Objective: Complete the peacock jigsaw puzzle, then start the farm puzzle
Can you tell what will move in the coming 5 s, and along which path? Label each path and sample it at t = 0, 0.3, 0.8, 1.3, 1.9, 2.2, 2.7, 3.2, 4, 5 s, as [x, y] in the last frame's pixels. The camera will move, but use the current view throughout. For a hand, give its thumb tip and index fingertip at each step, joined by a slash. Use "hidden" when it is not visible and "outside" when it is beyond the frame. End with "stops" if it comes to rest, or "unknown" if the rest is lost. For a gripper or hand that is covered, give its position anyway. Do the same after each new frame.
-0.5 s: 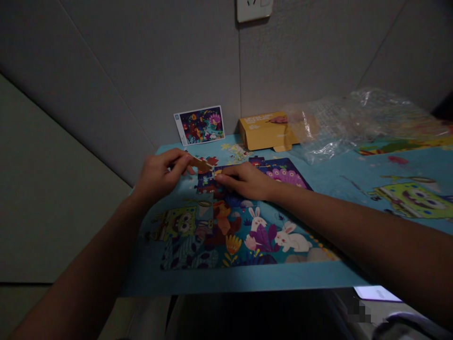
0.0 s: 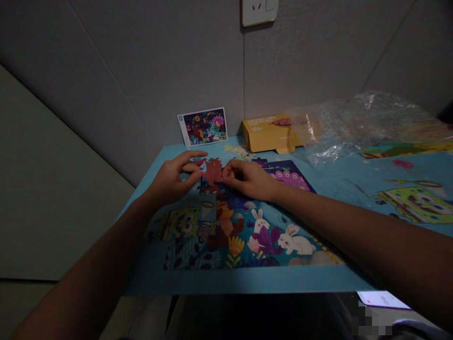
brown puzzle piece with a light blue patch: [212, 171] [213, 174] [208, 207] [207, 209] [208, 217] [207, 220] [205, 221] [207, 223] [206, 224] [206, 220]
left hand: [203, 173]/[206, 157] [204, 174]/[209, 162] [207, 197]/[223, 198] [208, 204]/[208, 200] [205, 216]/[204, 214] [204, 220]/[202, 216] [202, 222]/[201, 217] [206, 225]/[211, 213] [213, 225]/[210, 215] [203, 216]/[203, 206]
right hand: [223, 180]/[225, 180] [223, 178]/[225, 173] [222, 180]/[231, 188] stops

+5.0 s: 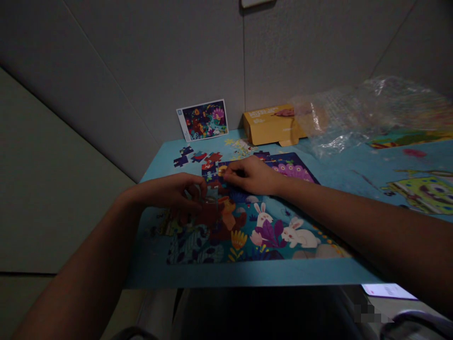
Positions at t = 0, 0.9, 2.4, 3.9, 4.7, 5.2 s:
reddish-brown bear face puzzle piece: [215, 157] [215, 157] hidden [209, 192] [206, 191] [209, 187]
left hand: [204, 211]/[204, 201] [215, 195]/[201, 192] [210, 171]/[211, 161] [205, 170]/[211, 167] [201, 170]/[208, 168] [207, 187]/[206, 181]

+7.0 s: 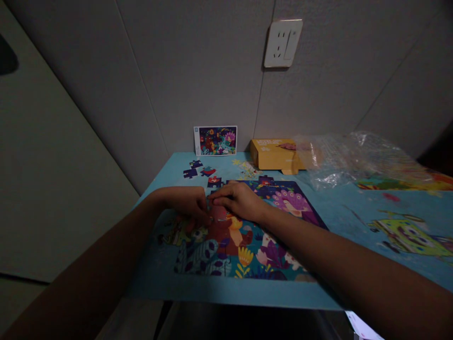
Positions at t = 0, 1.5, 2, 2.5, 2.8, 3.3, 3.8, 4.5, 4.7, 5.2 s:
reddish-brown bear face puzzle piece: [219, 212] [217, 189] [211, 183] [217, 183] [217, 204] [220, 207] stops
left hand: [213, 225]/[199, 229] [213, 190]/[209, 202] [216, 176]/[208, 182] [216, 187]/[216, 183] [216, 202]/[221, 198] [214, 207]/[212, 206] [215, 211]/[208, 204] [213, 209]/[205, 205] [213, 209]/[204, 204] [212, 203]/[206, 202]
right hand: [214, 202]/[206, 202] [222, 183]/[223, 181] [218, 190]/[225, 194] [223, 184]/[227, 195] [230, 176]/[232, 190] [229, 179]/[231, 192] [224, 210]/[222, 194] [206, 239]/[216, 210] [207, 247]/[214, 211] [209, 245]/[214, 217]

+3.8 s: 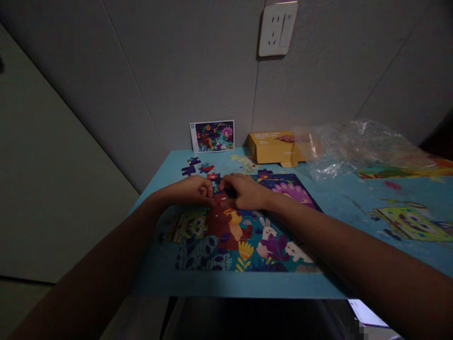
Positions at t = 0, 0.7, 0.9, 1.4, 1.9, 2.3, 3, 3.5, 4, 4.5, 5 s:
left hand: [215, 207]/[208, 201] [212, 206]/[205, 202] [212, 206]/[203, 201] [211, 200]/[205, 199] [208, 176]/[203, 169] [210, 177]/[209, 169] [199, 174]/[192, 165] [194, 176]/[189, 168] [181, 169]/[177, 162] [207, 172]/[206, 160] [210, 184]/[211, 175]
right hand: [223, 206]/[221, 191] [207, 236]/[215, 206] [208, 243]/[214, 207] [209, 241]/[214, 213] [217, 181]/[226, 193] [232, 163]/[238, 171] [229, 171]/[234, 184] [225, 172]/[236, 191] [237, 164]/[246, 184] [242, 164]/[249, 181] [237, 178]/[238, 183]

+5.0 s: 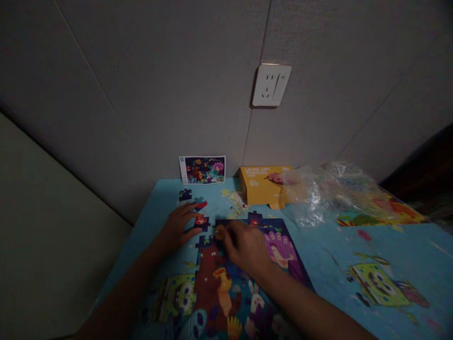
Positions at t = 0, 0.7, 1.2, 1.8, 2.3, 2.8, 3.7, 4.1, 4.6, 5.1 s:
dark puzzle piece with a red flower: [201, 221] [200, 221] [164, 209] stops
dark blue-purple edge puzzle piece: hidden hidden [177, 215] [180, 217] [195, 223] [192, 226] [197, 222] [197, 214] [207, 223] [211, 224]
dark navy corner puzzle piece: [185, 195] [185, 195] [185, 195] [185, 195] [185, 195] [186, 195] [186, 219] [183, 218] [180, 216] [180, 216]
left hand: [200, 229]/[202, 218] [198, 230]/[194, 218] [170, 206]/[171, 202] [182, 225]/[179, 212] [191, 218]/[195, 212] [191, 199]/[185, 196] [199, 219]/[194, 219] [197, 215]/[193, 205] [203, 225]/[210, 219] [207, 231]/[212, 224]
right hand: [228, 235]/[230, 238] [231, 228]/[233, 216] [230, 230]/[229, 222] stops

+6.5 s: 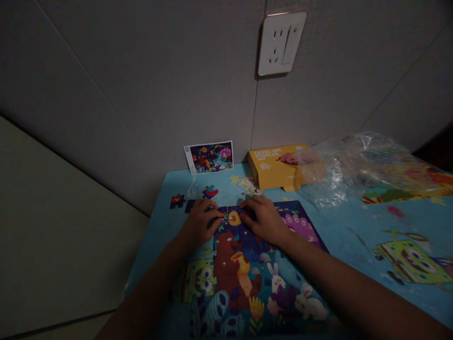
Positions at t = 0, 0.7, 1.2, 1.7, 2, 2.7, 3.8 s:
dark navy corner puzzle piece: [190, 206] [191, 206] [193, 205] [202, 214] [206, 216] stops
left hand: [220, 218]/[225, 216] [210, 212]/[218, 207] [192, 213]/[196, 201] [205, 221]/[209, 207] [210, 223]/[216, 209] [210, 221]/[217, 219] [192, 207]/[193, 196]

